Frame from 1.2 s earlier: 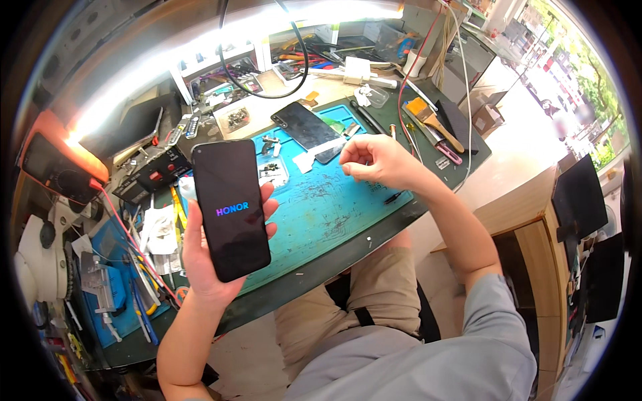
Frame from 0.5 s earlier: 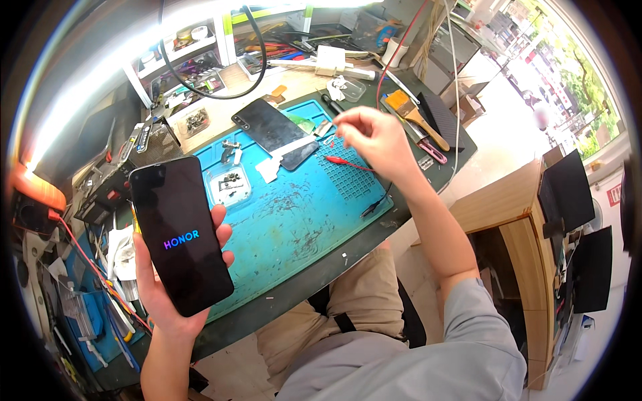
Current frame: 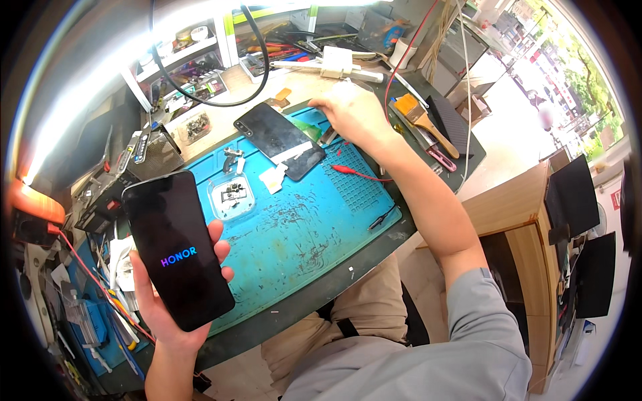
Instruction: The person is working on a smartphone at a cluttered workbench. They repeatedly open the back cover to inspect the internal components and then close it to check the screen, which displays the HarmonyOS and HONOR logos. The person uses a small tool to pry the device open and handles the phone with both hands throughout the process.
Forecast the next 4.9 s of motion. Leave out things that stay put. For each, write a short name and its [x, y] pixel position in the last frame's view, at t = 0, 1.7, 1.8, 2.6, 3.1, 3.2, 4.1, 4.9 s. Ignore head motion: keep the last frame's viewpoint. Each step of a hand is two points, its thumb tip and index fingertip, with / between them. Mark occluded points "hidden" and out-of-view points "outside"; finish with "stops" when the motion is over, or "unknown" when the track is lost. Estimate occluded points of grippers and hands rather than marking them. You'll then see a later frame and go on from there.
black HONOR smartphone: [179, 253] [111, 249] [111, 249] [187, 246] [201, 252] stops
left hand: [128, 250]/[182, 212] [74, 264]/[101, 200] [74, 265]/[100, 201] [134, 242]/[202, 207] [148, 246]/[214, 215] [148, 245]/[215, 214] [155, 243]/[214, 215] [155, 241]/[216, 215]
right hand: [325, 109]/[316, 104] [309, 114]/[315, 112] [311, 112]/[316, 110] [239, 128]/[211, 112] [239, 189]/[207, 164] [239, 191]/[207, 168] [237, 199]/[205, 173] [239, 199]/[206, 175]

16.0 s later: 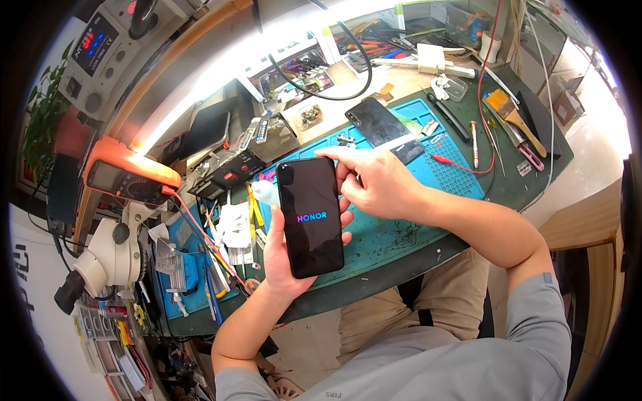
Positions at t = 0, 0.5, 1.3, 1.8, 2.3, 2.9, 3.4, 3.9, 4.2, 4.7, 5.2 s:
black HONOR smartphone: [311, 218] [312, 217] [338, 233] [334, 229] [308, 219] [314, 221] stops
right hand: [348, 180]/[320, 156] [348, 181]/[323, 158] [326, 187]/[332, 176] [340, 136]/[343, 155] [329, 171]/[326, 158] [332, 158]/[334, 160] [334, 162]/[333, 158] stops

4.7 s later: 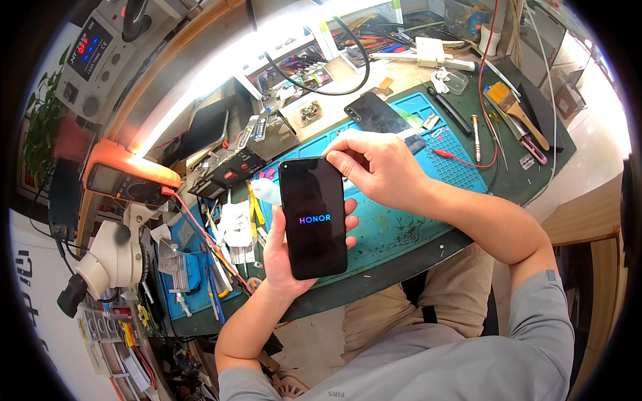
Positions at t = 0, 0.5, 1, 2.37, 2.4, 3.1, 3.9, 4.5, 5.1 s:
black HONOR smartphone: [313, 219] [314, 219] [309, 216] [327, 229] [328, 229] [333, 250] [338, 255] [340, 251] [334, 254]
left hand: [268, 205]/[330, 188] [268, 205]/[330, 187] [263, 204]/[325, 184] [313, 225]/[301, 194] [313, 225]/[303, 195] [323, 225]/[321, 213] [332, 229]/[330, 220] [314, 221]/[325, 214] [323, 223]/[324, 213]
right hand: [334, 158]/[332, 154] [333, 160]/[334, 158] [334, 164]/[326, 153] [321, 195]/[319, 197] [321, 196]/[319, 197] [321, 216]/[328, 213] [322, 219]/[332, 218] [323, 214]/[332, 211] [319, 212]/[325, 213]

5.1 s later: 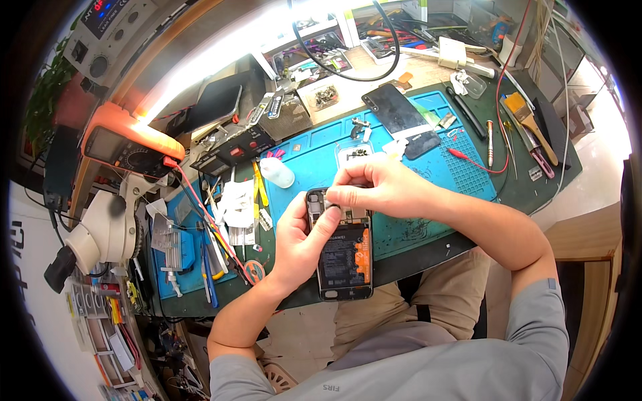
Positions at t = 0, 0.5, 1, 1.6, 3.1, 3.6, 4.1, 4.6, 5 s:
black HONOR smartphone: [341, 243] [334, 232] [332, 191] [310, 203] [318, 201] stops
left hand: [334, 209]/[334, 200] [321, 201]/[322, 185] [366, 235]/[329, 167] [287, 230]/[328, 168] unknown
right hand: [330, 197]/[335, 199] [333, 190]/[338, 197] [344, 156]/[344, 164] [346, 145]/[338, 135] stops

